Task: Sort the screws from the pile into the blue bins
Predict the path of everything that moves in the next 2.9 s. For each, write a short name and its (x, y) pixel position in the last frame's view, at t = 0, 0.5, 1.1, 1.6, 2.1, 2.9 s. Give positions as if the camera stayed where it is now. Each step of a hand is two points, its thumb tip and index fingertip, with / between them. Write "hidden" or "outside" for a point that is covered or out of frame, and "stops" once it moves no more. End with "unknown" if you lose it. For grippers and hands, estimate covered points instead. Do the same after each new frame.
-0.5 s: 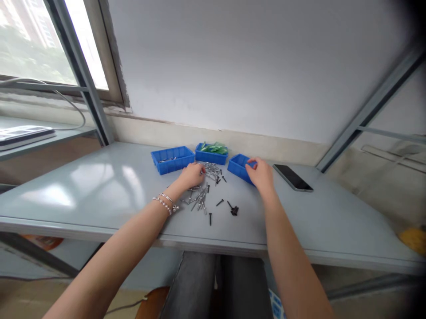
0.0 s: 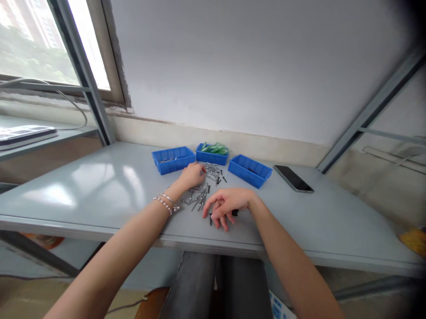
long black screw: (210, 220) (210, 220) (210, 220) (208, 220) (215, 197) (215, 197)
black knob-headed screw: (235, 213) (235, 213) (235, 213) (235, 213) (235, 213) (218, 187)
bunch of silver screws: (198, 198) (198, 198) (198, 198) (196, 193) (206, 188) (208, 187)
left hand: (203, 175)/(205, 173) (203, 175)/(205, 173) (195, 168)/(198, 164) (206, 171)/(209, 170) (208, 167)/(212, 169) (206, 170)/(206, 167)
right hand: (213, 220)/(204, 219) (208, 208)/(206, 203) (214, 192)/(214, 192) (198, 220)/(185, 215) (211, 182)/(210, 183) (216, 176)/(216, 175)

